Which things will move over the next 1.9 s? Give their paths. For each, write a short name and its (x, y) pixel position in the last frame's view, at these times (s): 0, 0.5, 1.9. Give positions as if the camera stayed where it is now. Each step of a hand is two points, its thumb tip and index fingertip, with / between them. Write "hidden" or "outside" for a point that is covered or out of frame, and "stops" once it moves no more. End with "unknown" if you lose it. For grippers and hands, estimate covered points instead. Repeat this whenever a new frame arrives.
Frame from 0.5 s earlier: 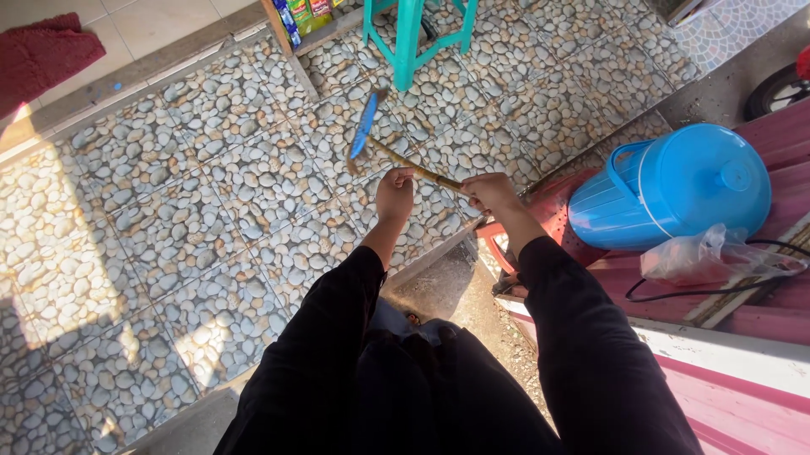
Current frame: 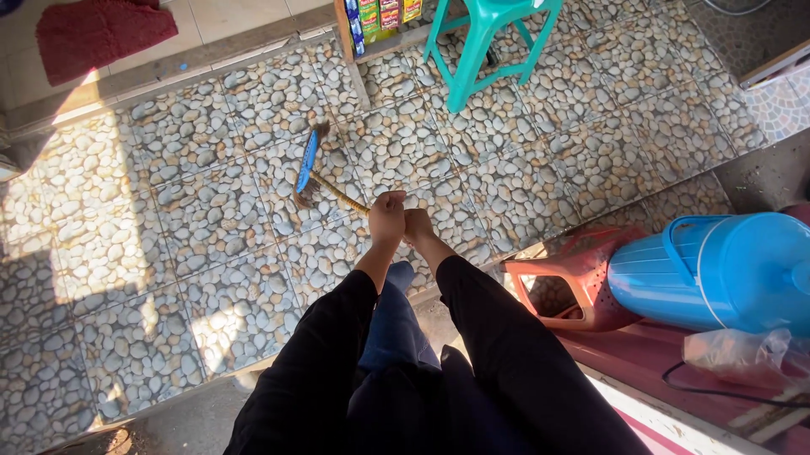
broom with blue head and wooden handle: (333, 190) (457, 184) (297, 103)
left hand: (399, 200)/(402, 194) (405, 182)/(410, 176) (310, 145)/(314, 137)
right hand: (396, 217)/(400, 227) (500, 219)/(499, 225) (337, 138)/(337, 139)

